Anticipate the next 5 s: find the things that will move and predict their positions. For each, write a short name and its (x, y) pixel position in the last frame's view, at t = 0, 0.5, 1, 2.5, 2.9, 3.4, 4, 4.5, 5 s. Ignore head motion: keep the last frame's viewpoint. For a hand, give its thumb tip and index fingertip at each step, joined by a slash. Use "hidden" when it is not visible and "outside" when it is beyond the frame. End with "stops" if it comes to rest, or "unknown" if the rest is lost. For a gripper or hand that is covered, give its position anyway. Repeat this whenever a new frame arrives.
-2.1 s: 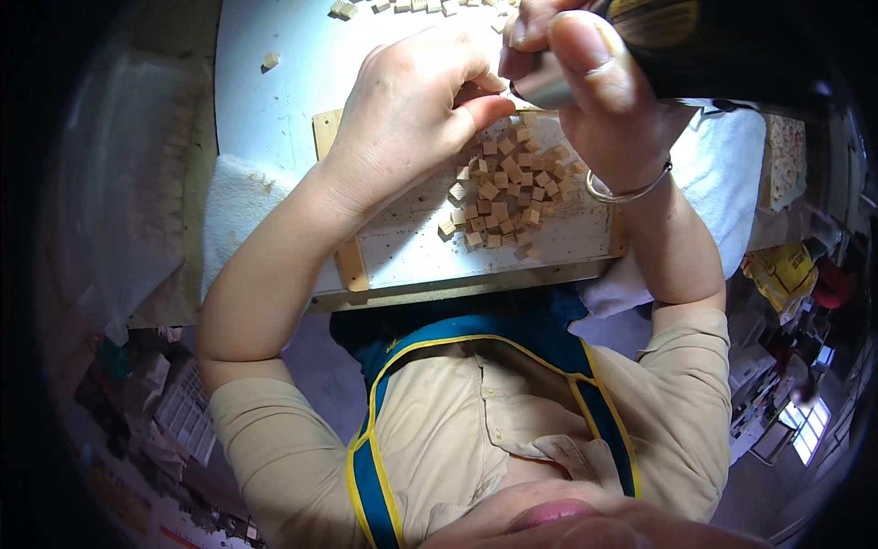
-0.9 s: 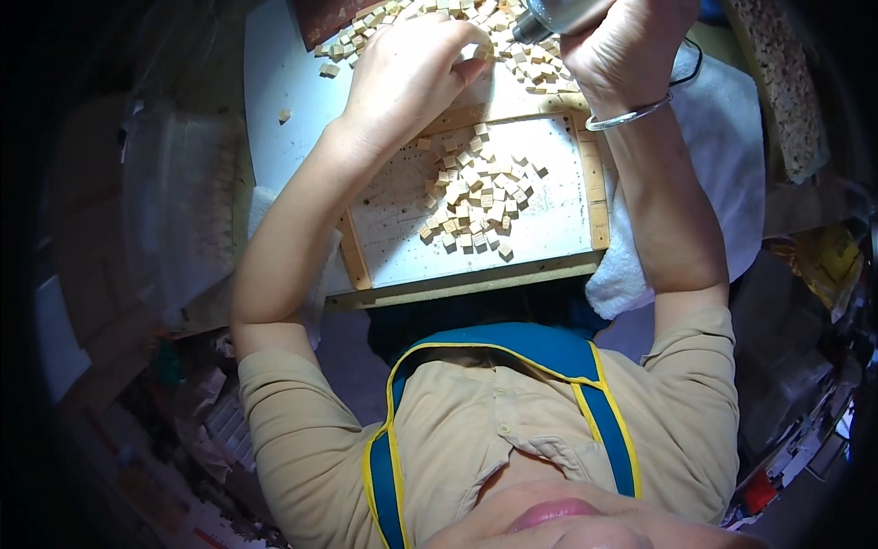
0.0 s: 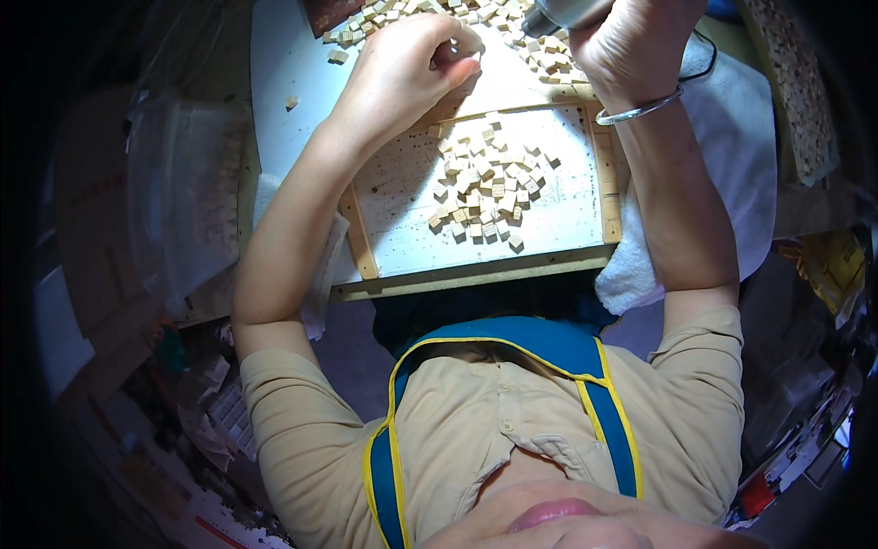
silver and black handheld rotary drill: (587, 5) (569, 24) (569, 23) (546, 31) outside outside (574, 22) (555, 22) (554, 22)
small wooden cube: (477, 58) (471, 104) (476, 106) (476, 106) hidden hidden hidden hidden hidden
small wooden cube: hidden hidden hidden hidden hidden (462, 40) (474, 105) stops
left hand: (476, 68)/(468, 49) (471, 122)/(460, 101) (473, 117)/(456, 106) (474, 113)/(461, 103) (470, 153)/(473, 122) (454, 50)/(439, 35) (478, 123)/(460, 108) stops
right hand: outside outside (501, 42)/outside (476, 57)/(476, 1) outside outside (492, 16)/outside (493, 36)/outside (490, 40)/outside

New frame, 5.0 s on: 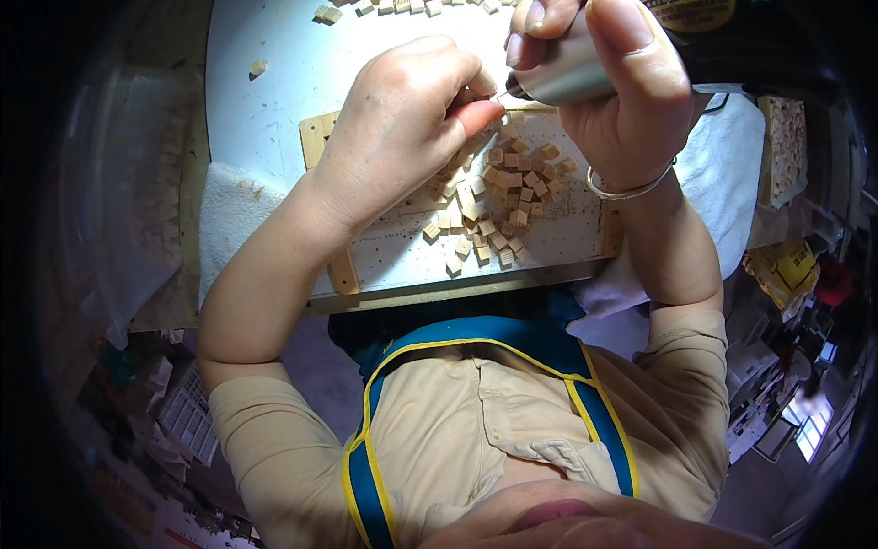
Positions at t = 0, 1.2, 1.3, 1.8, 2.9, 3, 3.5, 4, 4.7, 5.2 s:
silver and black handheld rotary drill: (638, 41) (716, 28) (713, 24) (705, 18) (663, 17) (661, 20) (639, 41) (640, 38) (628, 39) (628, 58)
small wooden cube: hidden hidden hidden (340, 13) (419, 64) (421, 66) (491, 94) stops
left hand: (498, 114)/(477, 102) (479, 147)/(480, 103) (386, 49)/(378, 20) (340, 26)/(319, 6) (417, 76)/(413, 60) (419, 77)/(416, 59) (489, 111)/(478, 84) (492, 111)/(474, 94) (496, 111)/(478, 95) (499, 111)/(475, 92)
right hand: (557, 35)/outside (785, 37)/outside (772, 26)/outside (749, 14)/outside outside outside (575, 14)/outside (572, 23)/outside (559, 33)/outside (493, 57)/(490, 20)

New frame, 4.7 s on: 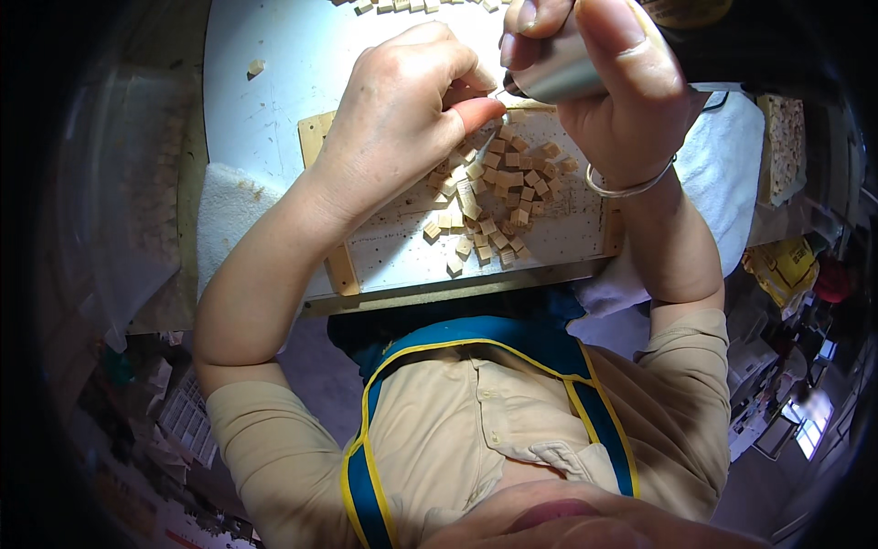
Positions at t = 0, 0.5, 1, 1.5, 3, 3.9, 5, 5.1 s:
silver and black handheld rotary drill: (628, 37) (628, 56) (636, 54) (701, 24) (631, 48) (617, 49) (712, 18) (705, 19)
small wooden cube: hidden hidden hidden (437, 23) (496, 97) (499, 96) hidden hidden
left hand: (495, 110)/(477, 94) (498, 110)/(474, 91) (496, 109)/(478, 91) (430, 42)/(433, 10) (490, 111)/(477, 92) (501, 111)/(475, 88) (257, 82)/(245, 60) (271, 76)/(260, 57)
right hand: (559, 31)/outside (493, 55)/(489, 18) (604, 28)/outside (740, 11)/outside (523, 4)/outside (587, 1)/outside (753, 8)/outside (731, 3)/outside

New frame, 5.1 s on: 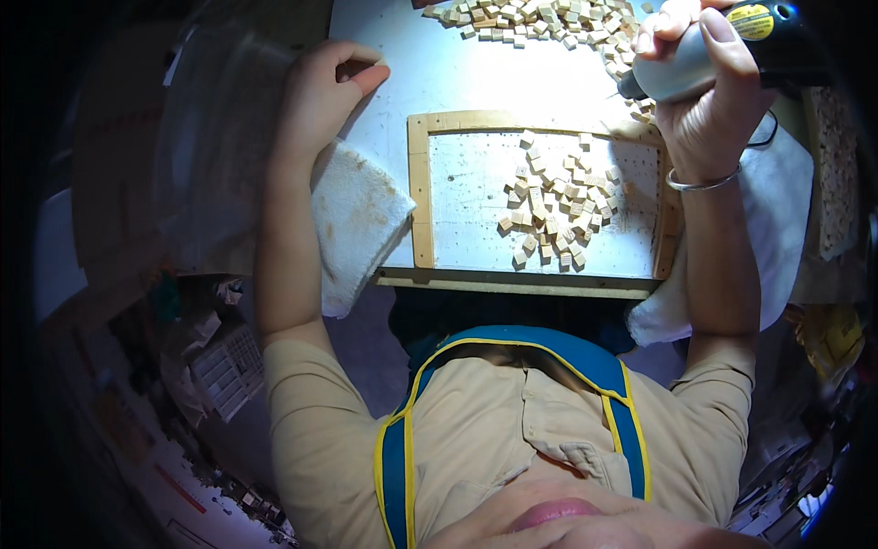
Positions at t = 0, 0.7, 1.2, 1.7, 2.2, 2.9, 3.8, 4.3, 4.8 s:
silver and black handheld rotary drill: (716, 51) (678, 79) (668, 78) (661, 81) (661, 83) (703, 62) hidden hidden hidden
small wooden cube: (381, 63) (569, 117) (571, 117) (569, 117) (569, 118) hidden hidden hidden hidden
pile of small wooden cubes: (546, 21) (546, 21) (546, 21) (546, 21) (546, 21) (546, 21) (644, 42) (573, 17) (553, 37)
left hand: (388, 75)/(380, 58) (557, 132)/(556, 113) (564, 130)/(557, 116) (566, 131)/(557, 117) (566, 132)/(557, 116) (557, 116)/(579, 94) (646, 60)/(662, 49) (664, 98)/(673, 76) (521, 91)/(543, 59)
right hand: (727, 32)/outside (611, 54)/(618, 29) (597, 55)/(620, 10) (585, 49)/(618, 4) (574, 58)/(595, 12) unknown

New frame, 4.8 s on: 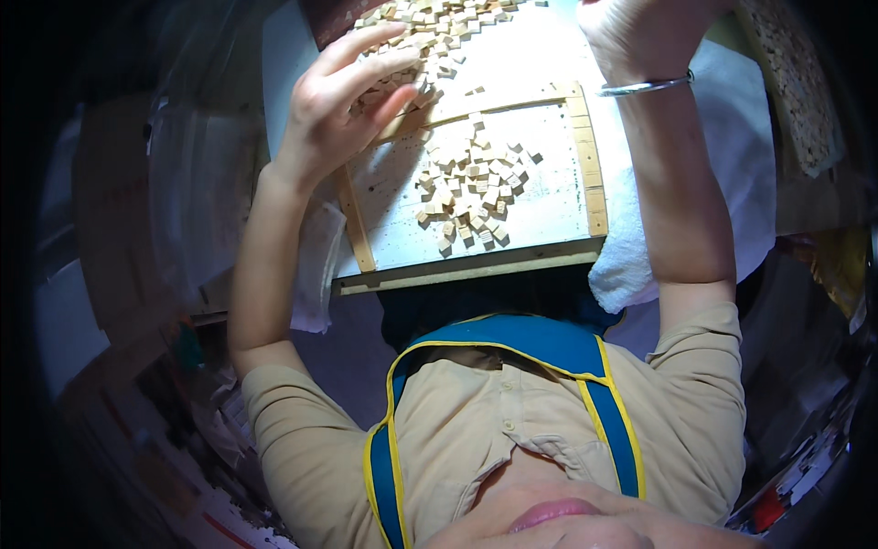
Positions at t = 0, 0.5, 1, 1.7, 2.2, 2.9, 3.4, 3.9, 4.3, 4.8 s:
silver and black handheld rotary drill: hidden outside outside (482, 30) (461, 43) (468, 44) (484, 45) outside outside (513, 1)
small wooden cube: hidden hidden (444, 100) (452, 110) (457, 110) (461, 108) (461, 110) (468, 129) hidden hidden
left hand: (410, 96)/(414, 62) (423, 105)/(421, 77) (437, 117)/(433, 93) (448, 135)/(435, 114) (458, 125)/(449, 102) (452, 119)/(445, 96) (461, 124)/(443, 115) (458, 141)/(450, 113) (366, 127)/(373, 105) (361, 102)/(364, 82)

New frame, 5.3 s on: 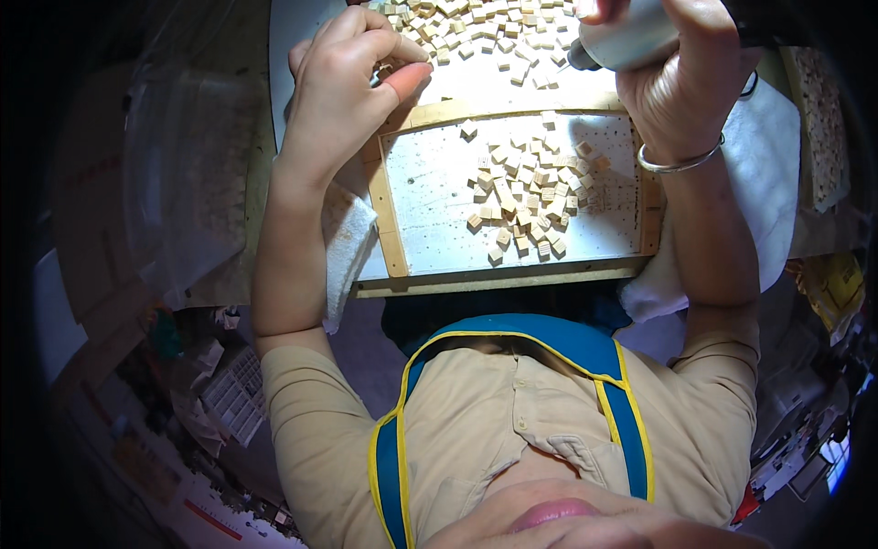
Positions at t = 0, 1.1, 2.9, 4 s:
silver and black handheld rotary drill: (658, 25) (652, 32) (619, 50) (680, 30)
small wooden cube: (431, 63) (505, 99) (521, 101) hidden
left hand: (421, 72)/(423, 52) (492, 115)/(493, 95) (503, 111)/(503, 80) (535, 88)/(540, 68)
right hand: outside outside (507, 39)/outside unknown

